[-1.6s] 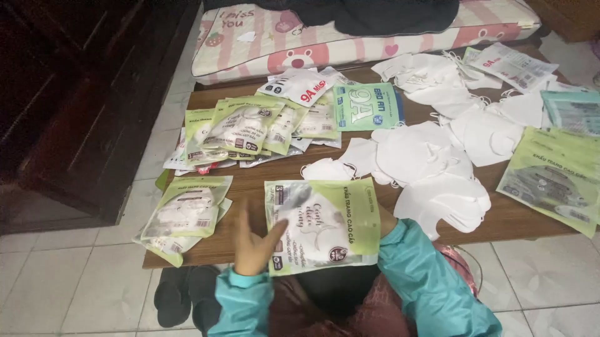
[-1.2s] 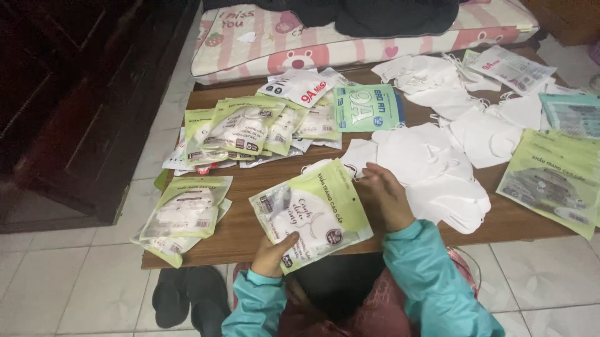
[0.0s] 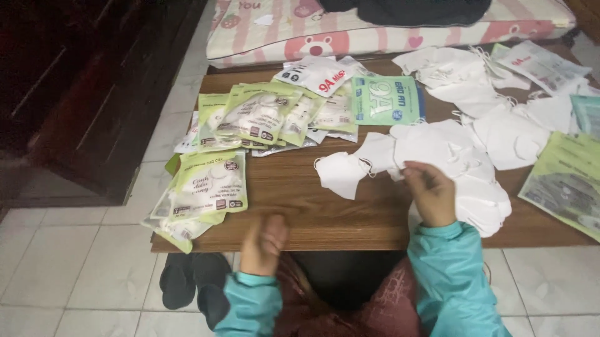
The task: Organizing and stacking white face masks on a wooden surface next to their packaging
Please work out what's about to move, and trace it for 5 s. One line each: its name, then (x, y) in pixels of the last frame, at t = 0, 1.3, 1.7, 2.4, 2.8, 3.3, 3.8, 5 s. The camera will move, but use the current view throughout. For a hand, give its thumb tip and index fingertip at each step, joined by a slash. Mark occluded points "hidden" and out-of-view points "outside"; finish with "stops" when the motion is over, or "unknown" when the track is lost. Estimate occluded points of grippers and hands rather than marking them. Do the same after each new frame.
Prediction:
stack of white face masks: hidden (371, 204) (322, 204) (353, 205) (367, 206) (340, 191) (343, 194) (364, 223)
white face mask: (341, 173) (341, 173) (356, 171) (400, 183) (367, 202) hidden hidden hidden
left hand: (259, 215)/(265, 220) (352, 203)/(348, 192) (305, 204)/(300, 197) (335, 202)/(327, 191) (340, 191)/(343, 181) (318, 188)/(316, 185) (321, 185)/(320, 179) (352, 201)/(352, 201)
right hand: (406, 173)/(406, 165) (380, 193)/(388, 186) (361, 191)/(360, 179) (422, 174)/(414, 170) (384, 187)/(377, 188) (377, 187)/(374, 186) (349, 217)/(357, 191) (357, 214)/(361, 207)

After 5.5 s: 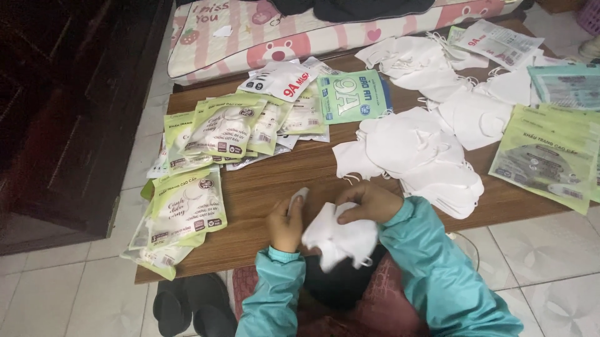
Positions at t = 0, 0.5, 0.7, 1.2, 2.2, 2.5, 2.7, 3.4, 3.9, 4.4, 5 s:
stack of white face masks: (339, 234) (337, 227) (339, 232) (332, 234) (313, 206) (312, 210) (318, 210) (320, 213) stops
white face mask: (353, 159) (353, 159) (353, 159) (353, 159) (320, 178) (315, 202) hidden hidden hidden hidden hidden
white face mask: hidden hidden hidden hidden hidden hidden hidden hidden hidden (475, 113) (457, 121)
left hand: (298, 199)/(301, 205) (306, 201)/(315, 204) (315, 207)/(326, 210) (310, 207)/(319, 210) (295, 205)/(297, 194) (299, 205)/(296, 198) (300, 207)/(289, 193) (302, 209)/(306, 198) stops
right hand: (339, 224)/(334, 210) (330, 218)/(327, 206) (328, 220)/(324, 209) (316, 215)/(318, 209) (326, 195)/(325, 187) (316, 219)/(314, 209) (351, 171)/(350, 161) (417, 142)/(421, 128) (419, 134)/(424, 125) (453, 128)/(470, 107) (472, 105)/(479, 100)

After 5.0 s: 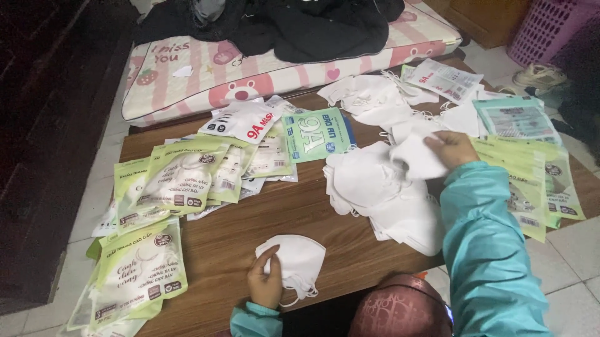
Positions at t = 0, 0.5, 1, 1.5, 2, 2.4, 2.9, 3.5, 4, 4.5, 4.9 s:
stack of white face masks: (294, 262) (296, 261) (298, 259) (300, 261) (308, 255) (315, 260) stops
white face mask: (418, 154) (422, 144) (416, 152) (369, 167) (331, 254) (318, 260) hidden hidden hidden hidden hidden
white face mask: hidden hidden hidden hidden (367, 185) (367, 185) (367, 185) (372, 177) (427, 185) (409, 161) (425, 190)
left hand: (276, 258)/(277, 247) (276, 259)/(279, 248) (278, 257)/(281, 245) (280, 257)/(284, 245) (290, 247)/(294, 237) (287, 243)/(296, 238) (302, 247)/(299, 240) (298, 248)/(299, 239) stops
right hand: (430, 140)/(436, 135) (430, 147)/(452, 145) (421, 153)/(437, 149) (361, 172)/(358, 165) (332, 250)/(328, 233) (312, 257)/(316, 244) (310, 251)/(315, 237) (394, 188)/(392, 174) (373, 196)/(378, 174) (424, 175)/(440, 162) (368, 189)/(368, 171)

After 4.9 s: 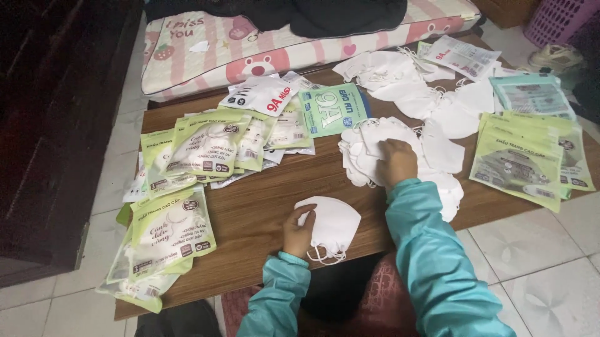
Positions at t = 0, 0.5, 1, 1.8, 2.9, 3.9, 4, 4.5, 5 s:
white face mask: hidden hidden hidden (372, 179) (365, 178) (347, 180) (340, 209) (330, 223) hidden
left hand: (314, 214)/(315, 206) (313, 214)/(314, 206) (312, 213)/(314, 206) (311, 213)/(312, 206) (308, 211)/(307, 205) (305, 209)/(310, 204) (299, 207)/(310, 205) (309, 212)/(308, 206) (310, 212)/(311, 204)
right hand: (381, 160)/(381, 143) (412, 124)/(414, 115) (388, 168)/(393, 157) (385, 171)/(386, 164) (361, 177)/(360, 165) (363, 168)/(359, 164) (350, 185)/(346, 183) (372, 171)/(372, 159) (389, 161)/(388, 157)

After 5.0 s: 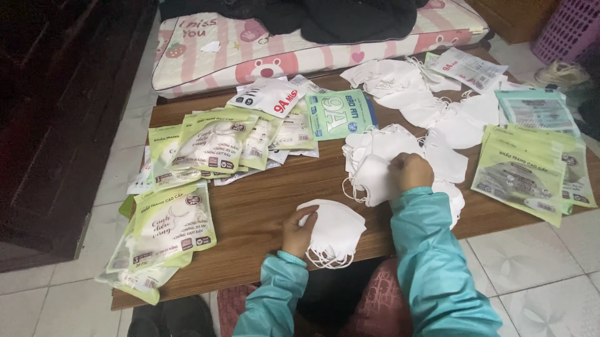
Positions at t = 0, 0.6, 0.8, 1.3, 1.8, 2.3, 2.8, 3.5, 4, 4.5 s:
white face mask: (377, 180) (335, 221) hidden hidden hidden hidden hidden hidden hidden hidden
white face mask: hidden (379, 176) (372, 181) (379, 164) (335, 222) hidden hidden hidden hidden hidden
white face mask: hidden hidden hidden hidden hidden (393, 147) (369, 168) (394, 146) (348, 184) (325, 226)
left hand: (316, 214)/(317, 206) (312, 212)/(312, 207) (316, 212)/(310, 201) (316, 213)/(317, 205) (313, 213)/(314, 208) (317, 215)/(316, 205) (315, 213)/(317, 206) (317, 214)/(314, 208) (315, 215)/(315, 205) (304, 220)/(297, 207)
right hand: (395, 167)/(394, 164) (335, 204)/(335, 198) (370, 177)/(371, 169) (389, 160)/(390, 155) (342, 191)/(339, 186) (387, 164)/(390, 149) (381, 154)/(377, 149) (383, 163)/(387, 151) (361, 170)/(356, 165) (341, 208)/(332, 192)

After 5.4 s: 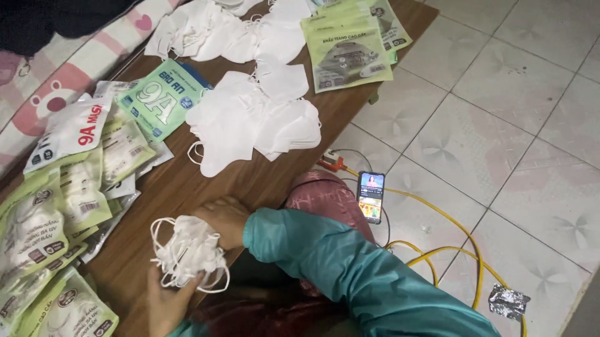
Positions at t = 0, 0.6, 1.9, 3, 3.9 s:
stack of white face masks: (190, 251) (189, 244) (198, 264) (173, 220) (178, 221)
left hand: (199, 281)/(171, 261) (211, 273)/(177, 252) (162, 297)/(148, 259) (140, 209)/(171, 202) (139, 208)/(178, 201)
right hand: (216, 242)/(192, 215) (212, 238)/(194, 200) (209, 252)/(200, 237) (176, 202)/(163, 181) (180, 200)/(172, 195)

